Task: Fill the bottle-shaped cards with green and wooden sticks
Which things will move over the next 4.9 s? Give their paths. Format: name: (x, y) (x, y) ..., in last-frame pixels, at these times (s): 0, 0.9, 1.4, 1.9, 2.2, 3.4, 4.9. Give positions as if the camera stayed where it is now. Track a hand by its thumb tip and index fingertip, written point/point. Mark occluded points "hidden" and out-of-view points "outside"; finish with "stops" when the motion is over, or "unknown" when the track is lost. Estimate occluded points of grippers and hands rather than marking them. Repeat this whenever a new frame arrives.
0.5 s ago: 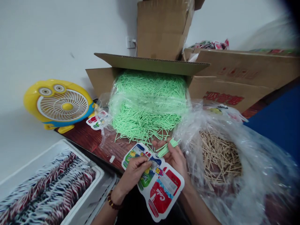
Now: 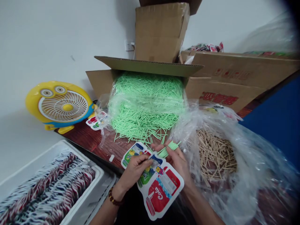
bottle-shaped green and red cola card: (159, 186) (160, 174) (164, 164) (161, 151) (161, 152) (160, 155) (161, 165)
bunch of green sticks: (168, 149) (158, 146) (156, 154) (153, 147) (153, 149) (151, 150) (152, 157)
left hand: (152, 160)/(148, 169) (153, 155)/(153, 159) (154, 150)/(156, 152) (149, 143)/(151, 142) (153, 147)/(153, 145) (158, 152)/(157, 147) (158, 161)/(159, 158)
right hand: (168, 147)/(167, 143) (163, 139)/(158, 135) (160, 137)/(152, 136) (167, 145)/(166, 146) (166, 146)/(164, 145) (171, 140)/(169, 143) (163, 133)/(163, 133)

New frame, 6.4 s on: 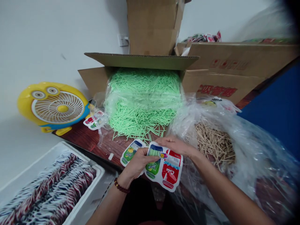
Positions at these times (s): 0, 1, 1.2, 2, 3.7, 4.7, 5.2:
bottle-shaped green and red cola card: (164, 166) (165, 170) (175, 176) (199, 192) (187, 192) (184, 190) (183, 189)
left hand: (161, 158)/(161, 155) (171, 162)/(166, 160) (180, 169)/(176, 169) (204, 184)/(199, 185) (192, 182)/(190, 184) (189, 181)/(185, 179) (187, 181)/(184, 180)
right hand: (159, 142)/(157, 149) (174, 157)/(176, 161) (184, 163)/(186, 167) (204, 149)/(209, 150) (214, 151)/(207, 153) (214, 161)/(212, 161) (212, 158)/(210, 158)

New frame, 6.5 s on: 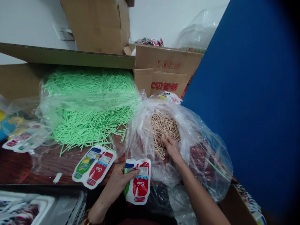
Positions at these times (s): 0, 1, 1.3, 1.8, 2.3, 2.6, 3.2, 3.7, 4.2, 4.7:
bottle-shaped green and red cola card: (137, 181) (144, 182) (146, 181) (146, 178) (142, 168) (141, 165) (138, 163) (137, 161) (138, 159) (144, 156)
bunch of wooden sticks: (165, 139) (172, 140) (163, 147) (161, 151) (146, 165) (146, 159) (143, 160) (142, 157) (145, 154) (179, 152)
left hand: (140, 170)/(140, 171) (147, 172)/(146, 175) (149, 171)/(151, 168) (148, 170)/(147, 167) (145, 162)/(146, 161) (142, 159)/(142, 157) (141, 160)/(140, 156) (140, 160)/(137, 156) (143, 157)/(140, 152) (151, 159)/(151, 159)
right hand: (162, 138)/(160, 141) (174, 135)/(172, 135) (164, 144)/(162, 142) (157, 151)/(153, 150) (149, 155)/(142, 148) (145, 165)/(143, 155) (141, 166)/(139, 156) (142, 164)/(144, 161) (146, 160)/(144, 157) (166, 159)/(163, 157)

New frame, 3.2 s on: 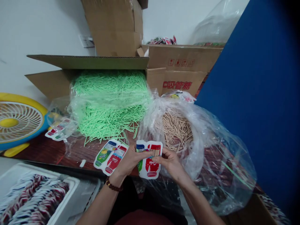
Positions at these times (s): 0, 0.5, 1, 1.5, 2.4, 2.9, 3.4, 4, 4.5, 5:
bottle-shaped green and red cola card: (149, 159) (148, 157) (149, 155) (156, 153) (228, 150) stops
bottle-shaped green and red cola card: (112, 157) (112, 157) (112, 157) (112, 157) (112, 157) (112, 157) (112, 157) (108, 155) (102, 153) (104, 153)
bunch of wooden sticks: (155, 153) (154, 151) (158, 149) (192, 150) (242, 152) (241, 152) hidden hidden hidden hidden
left hand: (154, 153)/(152, 150) (152, 154)/(149, 150) (155, 151)/(153, 147) (163, 154)/(162, 154) (141, 150)/(141, 144) (112, 150)/(108, 145) (107, 149)/(105, 145) (103, 149)/(103, 147) stops
right hand: (153, 159)/(152, 150) (155, 157)/(156, 155) (158, 154)/(156, 152) (178, 155)/(175, 153) (241, 157)/(251, 154) (175, 146)/(173, 146) (129, 130)/(129, 132) (128, 125)/(128, 125) (133, 127)/(129, 127) (127, 121)/(127, 123)

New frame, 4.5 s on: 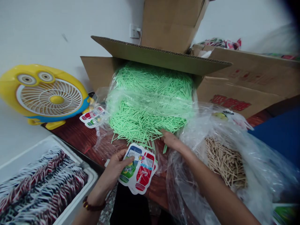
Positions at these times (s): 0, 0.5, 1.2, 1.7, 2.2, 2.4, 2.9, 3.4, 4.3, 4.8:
bottle-shaped green and red cola card: (137, 167) (138, 167) (138, 168) (138, 168) (147, 184) (147, 177) (157, 201) (167, 213) (172, 210) (172, 202)
bunch of green sticks: hidden (166, 134) (161, 137) (161, 139) (163, 140) (160, 150) (161, 160) (176, 162) (174, 174) (161, 183)
left hand: (136, 157)/(135, 156) (137, 158)/(136, 155) (137, 159)/(137, 155) (137, 159)/(137, 155) (143, 167)/(144, 163) (147, 163)/(147, 161) (156, 175)/(152, 180) (161, 182)/(150, 191) (162, 183)/(162, 180) (162, 177)/(161, 174)
right hand: (164, 137)/(159, 135) (163, 131)/(161, 132) (160, 136)/(158, 139) (160, 138)/(158, 137) (162, 135)/(160, 135) (156, 151)/(155, 152) (160, 166)/(163, 170) (173, 166)/(173, 168) (183, 174)/(172, 160) (175, 184)/(166, 173)

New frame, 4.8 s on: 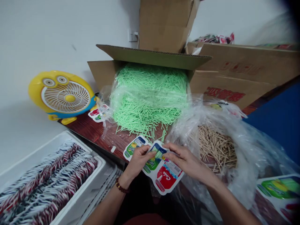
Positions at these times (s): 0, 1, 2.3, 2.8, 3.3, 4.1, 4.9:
bottle-shaped green and red cola card: (163, 167) (161, 160) (169, 180) (182, 187) (183, 191) (176, 187) (172, 187)
left hand: (156, 152)/(157, 152) (159, 157)/(159, 152) (173, 169)/(169, 166) (191, 180)/(186, 183) (192, 182)/(185, 182) (184, 178)/(179, 177) (182, 180)/(177, 179)
right hand: (165, 154)/(160, 148) (165, 149)/(162, 142) (175, 164)/(176, 166) (191, 178)/(189, 172) (220, 148)/(219, 147) (216, 153)/(214, 154) (226, 154)/(219, 151)

